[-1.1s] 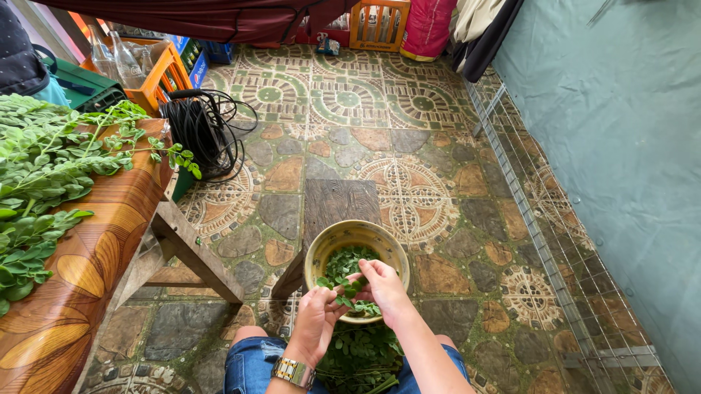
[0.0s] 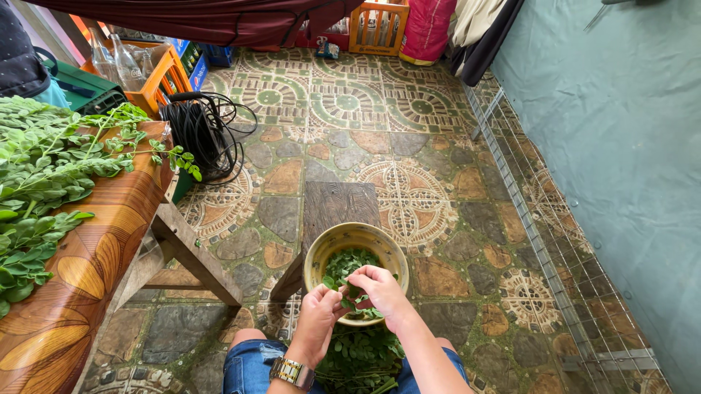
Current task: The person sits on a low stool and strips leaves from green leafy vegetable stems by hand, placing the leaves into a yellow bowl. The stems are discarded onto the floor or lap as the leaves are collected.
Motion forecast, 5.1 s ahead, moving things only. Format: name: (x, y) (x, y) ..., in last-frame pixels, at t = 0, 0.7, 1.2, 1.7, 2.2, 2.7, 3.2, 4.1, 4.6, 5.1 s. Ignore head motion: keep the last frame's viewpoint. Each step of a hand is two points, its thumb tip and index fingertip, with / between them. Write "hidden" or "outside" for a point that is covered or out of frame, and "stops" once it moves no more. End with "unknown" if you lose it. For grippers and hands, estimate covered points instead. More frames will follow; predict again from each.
small green leafy sprig: (348, 297) (338, 270) (346, 273) (359, 272) (355, 274) (352, 275) (354, 277) hidden hidden hidden
left hand: (339, 291)/(339, 294) (329, 281)/(327, 288) (331, 275)/(326, 272) (341, 280)/(345, 276) (346, 276)/(349, 273) (347, 278)/(347, 274) (344, 278)/(346, 275) (338, 283)/(338, 278) (343, 302)/(334, 295) (341, 301)/(344, 299)
right hand: (352, 275)/(350, 281) (379, 256)/(368, 256) (372, 262)/(367, 267) (379, 260)/(373, 264) (368, 266)/(362, 270) (359, 266)/(356, 271) (356, 269)/(357, 268) (376, 276)/(374, 284) (369, 351)/(371, 348) (385, 296)/(375, 294)

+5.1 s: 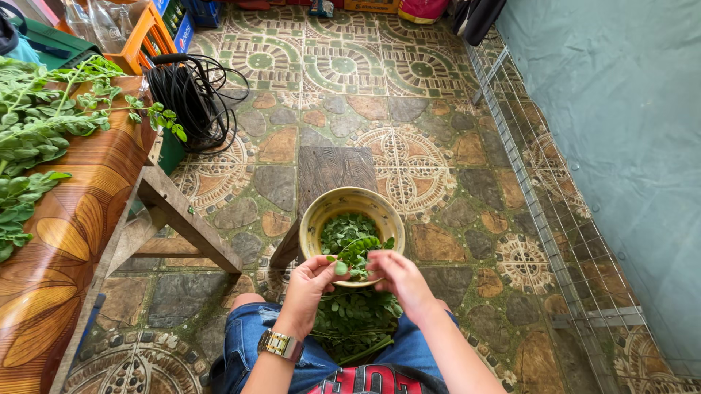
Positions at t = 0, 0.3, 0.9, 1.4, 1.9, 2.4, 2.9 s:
small green leafy sprig: (355, 257) (349, 251) (342, 248) (342, 246) (336, 241) stops
left hand: (336, 264)/(339, 262) (335, 261)/(337, 262) (322, 257)/(327, 256) (322, 255)/(328, 250) (319, 253)/(325, 250) (319, 250)/(326, 247) (329, 245)/(335, 242)
right hand: (380, 259)/(370, 258) (378, 226)/(371, 231) (376, 220)/(369, 224) (364, 227)/(370, 220) (359, 228)/(362, 219) (363, 227)/(366, 221) (359, 223)/(355, 228)

